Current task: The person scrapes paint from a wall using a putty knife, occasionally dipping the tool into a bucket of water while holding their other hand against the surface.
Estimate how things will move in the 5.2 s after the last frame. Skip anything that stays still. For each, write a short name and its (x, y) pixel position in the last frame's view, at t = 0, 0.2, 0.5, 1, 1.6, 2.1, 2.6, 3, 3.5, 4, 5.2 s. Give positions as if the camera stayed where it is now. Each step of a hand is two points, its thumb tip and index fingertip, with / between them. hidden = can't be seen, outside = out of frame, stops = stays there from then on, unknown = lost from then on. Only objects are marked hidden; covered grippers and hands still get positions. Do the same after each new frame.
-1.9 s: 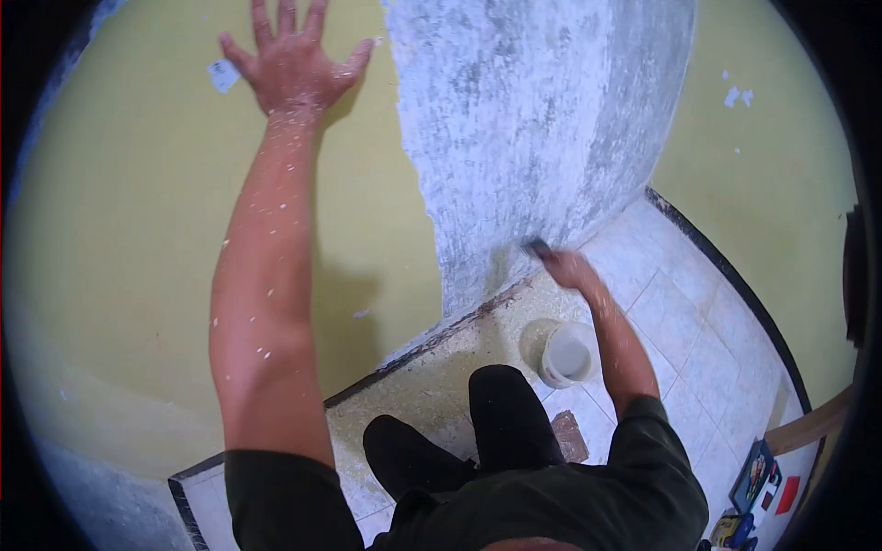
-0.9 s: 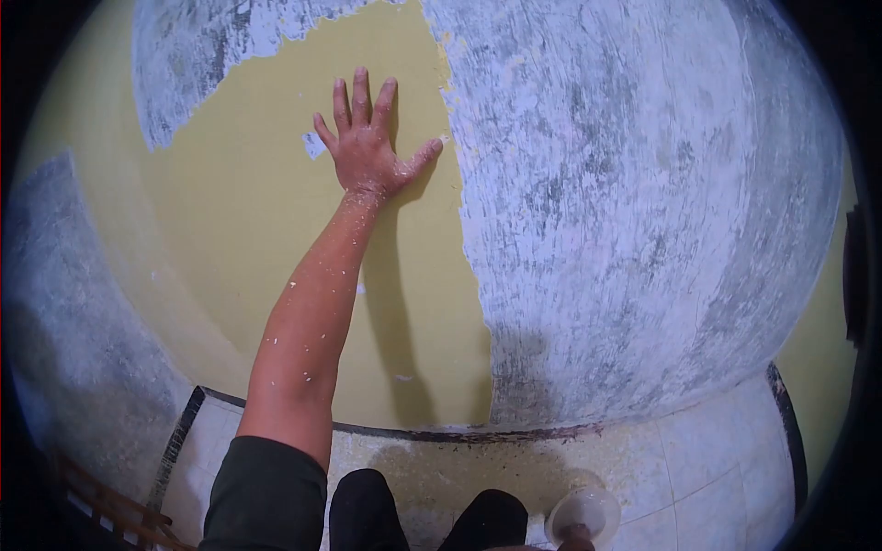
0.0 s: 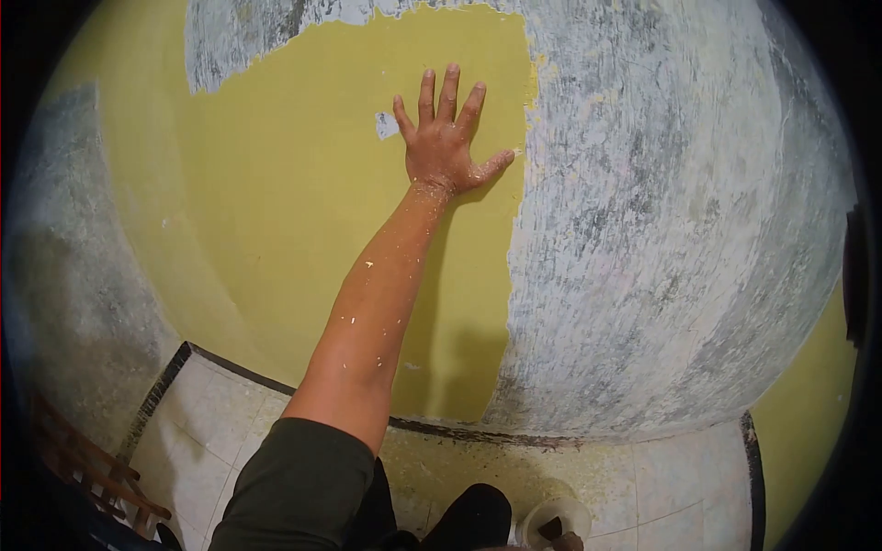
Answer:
metal putty knife with wooden handle: (555, 534) (568, 539) (573, 548) (598, 265) (550, 129) (554, 148) (547, 85) (553, 117) (551, 79) (560, 132) (556, 109)
right hand: (547, 537)/(553, 531) (563, 550)/(570, 540) outside/(578, 543) (595, 317)/(606, 270) (552, 165)/(564, 145) (557, 162)/(568, 146) (554, 123)/(568, 111) (554, 135)/(568, 121) (554, 107)/(569, 95) (558, 142)/(572, 124) (552, 139)/(568, 123)

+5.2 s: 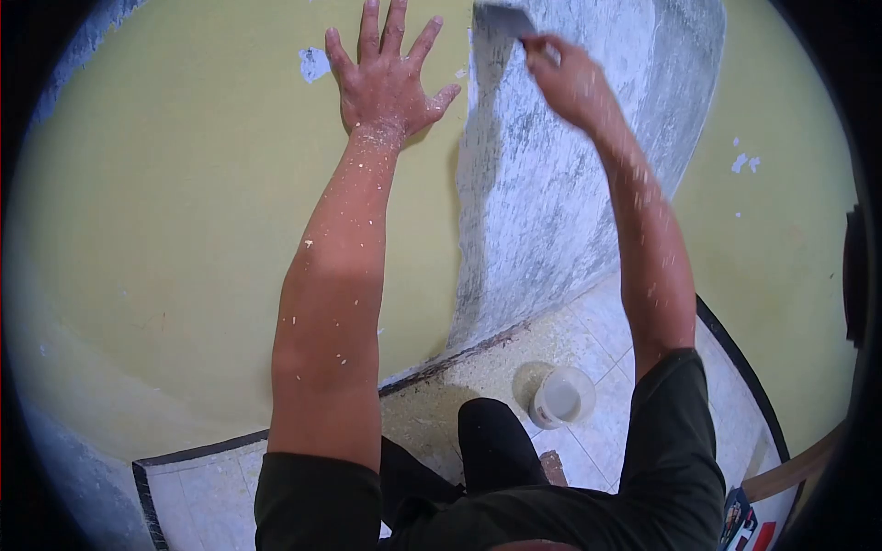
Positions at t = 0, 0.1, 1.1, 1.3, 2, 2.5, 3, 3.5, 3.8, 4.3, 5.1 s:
metal putty knife with wooden handle: (524, 34) (519, 74) (519, 66) (517, 34) (527, 70) (517, 37) (520, 63) (517, 43) (526, 32) (509, 6) (525, 7)
right hand: (530, 61)/(528, 45) (530, 98)/(528, 80) (525, 86)/(524, 68) (521, 57)/(520, 45) (536, 85)/(534, 67) (527, 69)/(526, 52) (525, 84)/(524, 66) (520, 59)/(522, 44) (524, 46)/(528, 33) (519, 36)/(522, 23) (521, 18)/(527, 10)

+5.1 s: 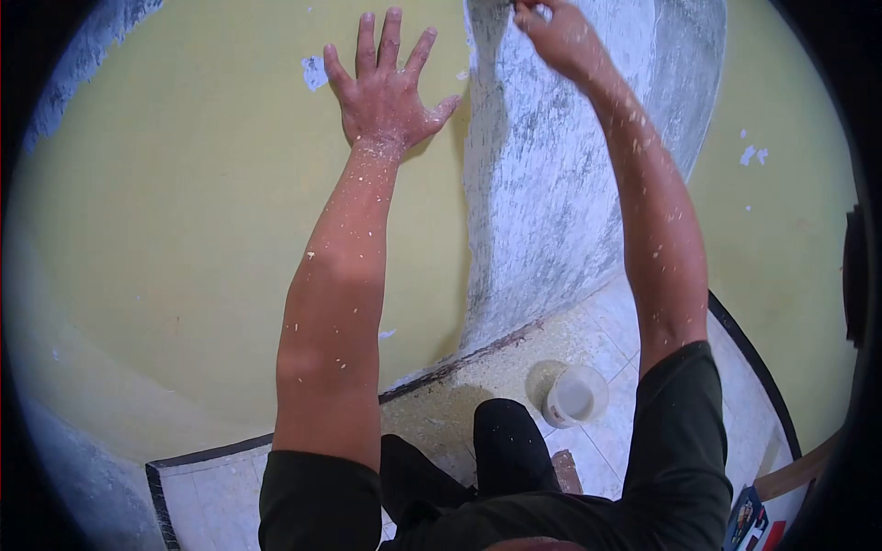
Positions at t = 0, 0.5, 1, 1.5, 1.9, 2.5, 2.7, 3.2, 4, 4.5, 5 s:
metal putty knife with wooden handle: (521, 4) (604, 387) (568, 395) hidden hidden hidden hidden (575, 405) (573, 314) (499, 289) (491, 297)
right hand: (517, 15)/(523, 7) (597, 392)/(599, 386) (569, 403)/(572, 404) (539, 404)/(539, 404) (522, 409)/(522, 408) (527, 391)/(527, 389) (525, 397)/(524, 395) (574, 410)/(576, 411) (573, 326)/(574, 320) (498, 293)/(501, 304) (488, 300)/(490, 310)

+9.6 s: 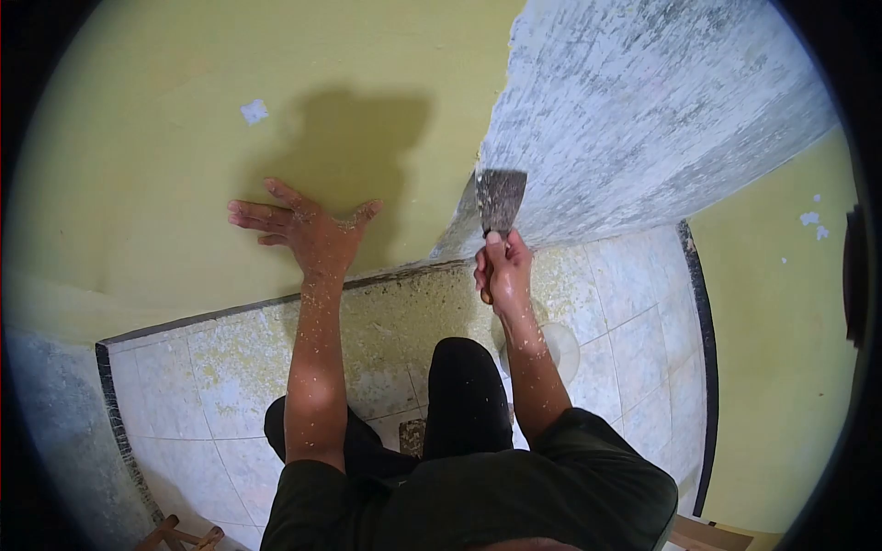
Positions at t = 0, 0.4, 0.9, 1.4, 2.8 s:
metal putty knife with wooden handle: (496, 227) (501, 218) (495, 216) (497, 219) (523, 166)
right hand: (491, 227)/(489, 236) (492, 224)/(490, 235) (491, 217)/(487, 228) (491, 225)/(487, 235) (510, 178)/(502, 192)

